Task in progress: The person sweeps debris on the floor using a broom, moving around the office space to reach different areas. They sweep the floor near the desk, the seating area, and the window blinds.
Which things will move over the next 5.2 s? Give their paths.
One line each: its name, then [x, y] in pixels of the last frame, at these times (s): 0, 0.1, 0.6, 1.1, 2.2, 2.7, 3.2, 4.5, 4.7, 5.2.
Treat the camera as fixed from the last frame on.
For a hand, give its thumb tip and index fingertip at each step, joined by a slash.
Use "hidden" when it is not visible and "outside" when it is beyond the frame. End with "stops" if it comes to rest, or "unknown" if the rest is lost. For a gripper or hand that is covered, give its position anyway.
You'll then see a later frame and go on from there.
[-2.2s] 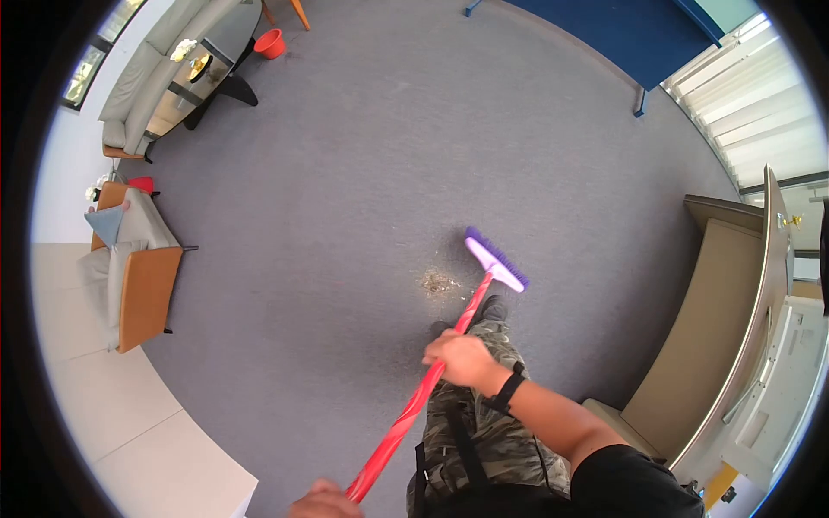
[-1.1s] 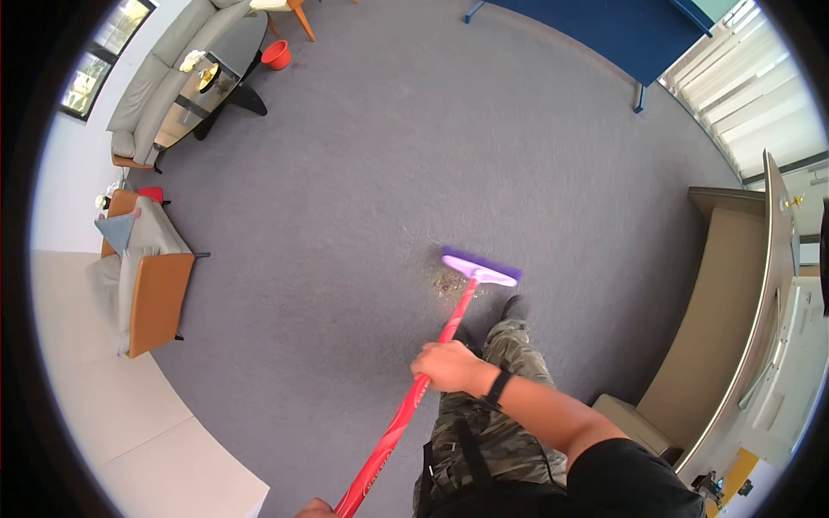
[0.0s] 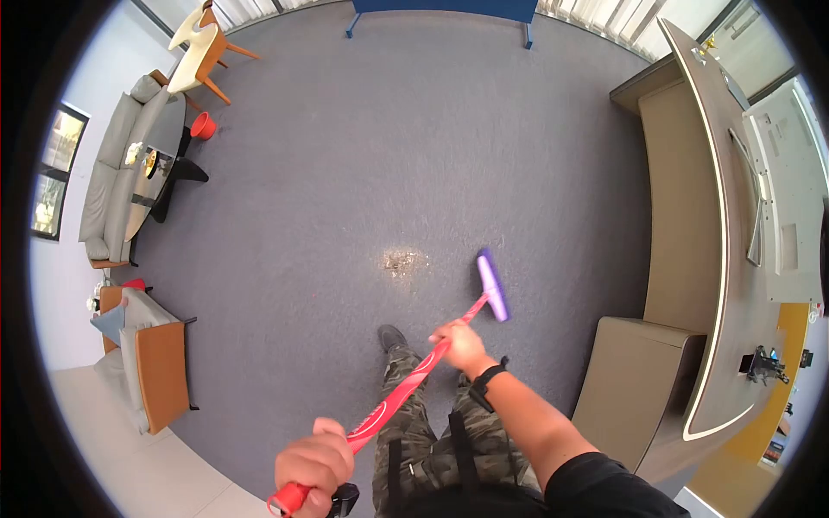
red-handled broom with purple head: [443, 344] [420, 342] [344, 337] [296, 297] [354, 377] [420, 481] [342, 382] [319, 384] [297, 435] [320, 441]
left hand: [327, 510]/[323, 495] [301, 504]/[302, 491] [146, 452]/[176, 439] [110, 441]/[133, 435] [204, 480]/[222, 458] outside outside/[230, 515] [179, 489]/[194, 473] unknown
right hand: [431, 341]/[433, 339] [408, 342]/[409, 340] [356, 345]/[363, 347] [311, 317]/[321, 322] [366, 370]/[372, 372] [421, 440]/[424, 438] [343, 354]/[346, 354] [341, 368]/[343, 365] [320, 387]/[322, 386] [345, 410]/[346, 409]

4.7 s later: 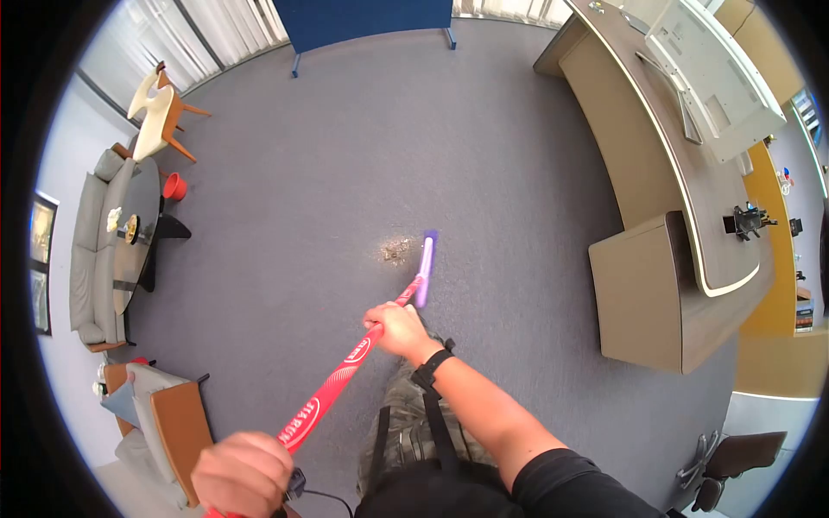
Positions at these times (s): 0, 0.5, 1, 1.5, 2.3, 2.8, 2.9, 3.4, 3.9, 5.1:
red-handled broom with purple head: [380, 329] [394, 365] [194, 289] [223, 287] [291, 237] [329, 180] [322, 188] [317, 175] [302, 187] [494, 89]
left hand: outside/[264, 506] [292, 473]/[305, 458] unknown
right hand: [374, 330]/[375, 329] [399, 367]/[399, 366] [239, 327]/[240, 309] [237, 308]/[234, 298] [282, 245]/[294, 241] [357, 139]/[370, 139] [340, 150]/[350, 151] [313, 131]/[338, 131] [238, 191]/[263, 182] [465, 127]/[472, 136]

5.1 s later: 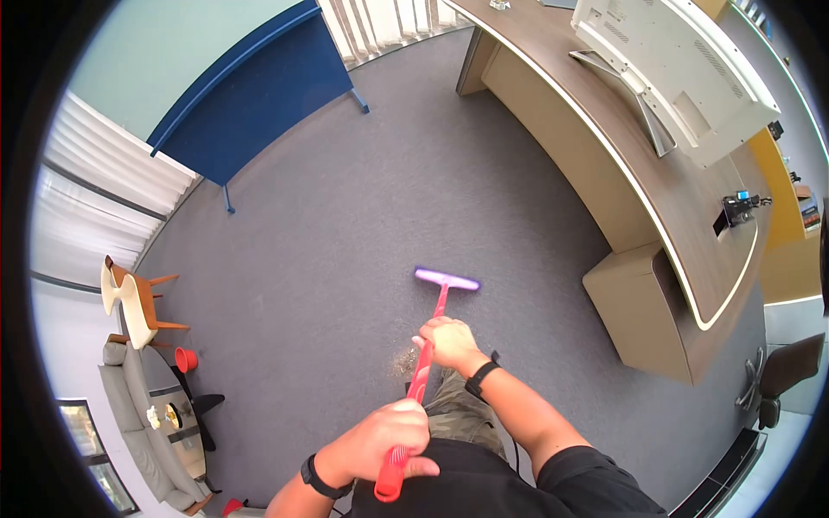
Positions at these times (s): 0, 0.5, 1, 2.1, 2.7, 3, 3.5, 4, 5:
red-handled broom with purple head: [430, 343] [452, 301] [439, 311] [427, 270] [382, 214] [395, 167] [399, 53] [376, 1] outside
left hand: [441, 472]/[406, 451] [466, 387]/[428, 378] [447, 462]/[397, 435] [240, 337]/[247, 334] [203, 245]/[210, 249] [215, 195]/[219, 200] [261, 82]/[264, 88] [294, 37]/[295, 42] outside
right hand: [418, 341]/[428, 337] [442, 305]/[450, 307] [419, 324]/[439, 322] [408, 268]/[429, 276] [365, 208]/[386, 215] [380, 155]/[394, 164] [388, 46]/[397, 53] outside outside

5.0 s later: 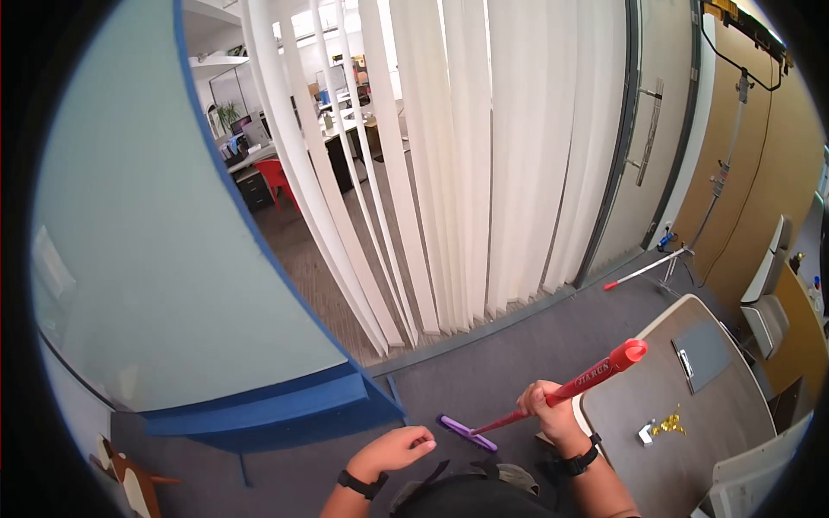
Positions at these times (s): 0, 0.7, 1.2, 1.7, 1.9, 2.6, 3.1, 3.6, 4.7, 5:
red-handled broom with purple head: [531, 408] [491, 325] [443, 283] [402, 264] [392, 296] [363, 353] [432, 320] [387, 352] [441, 316] [481, 307]
left hand: [434, 445]/[430, 443] [513, 350]/[504, 350] [472, 311]/[461, 317] [420, 294]/[412, 302] [406, 322]/[402, 326] [373, 373]/[369, 377] [465, 328]/[461, 332] [396, 378]/[387, 381] [449, 346]/[444, 347] [502, 325]/[498, 326]
right hand: [535, 390]/[536, 410] [529, 270]/[532, 291] [502, 195]/[514, 220] [477, 183]/[483, 203] [475, 237]/[476, 241] [391, 334]/[388, 334] [486, 279]/[484, 279] [430, 337]/[428, 340] [485, 300]/[487, 300] [539, 284]/[545, 282]

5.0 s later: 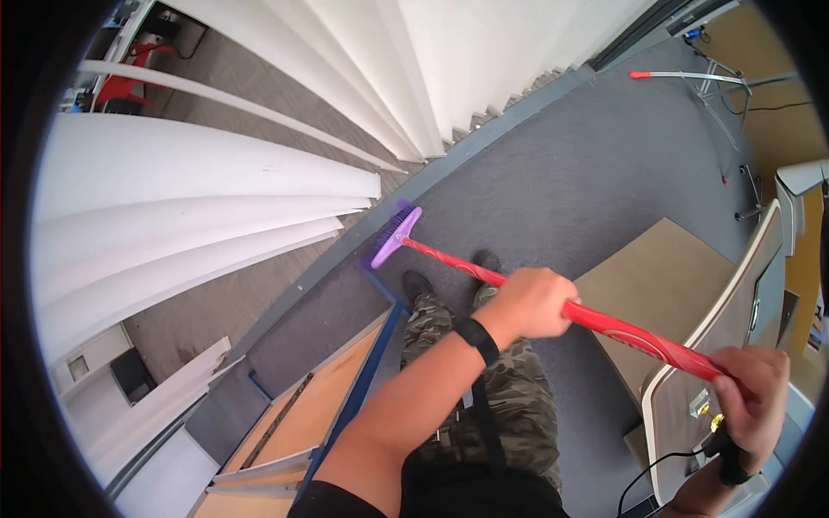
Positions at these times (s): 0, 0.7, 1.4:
red-handled broom with purple head: [525, 293] [661, 328] [716, 315]
left hand: [568, 310]/[559, 310] [650, 324]/[632, 331] [687, 303]/[670, 305]
right hand: [711, 388]/[721, 369] [756, 461]/[737, 441] unknown

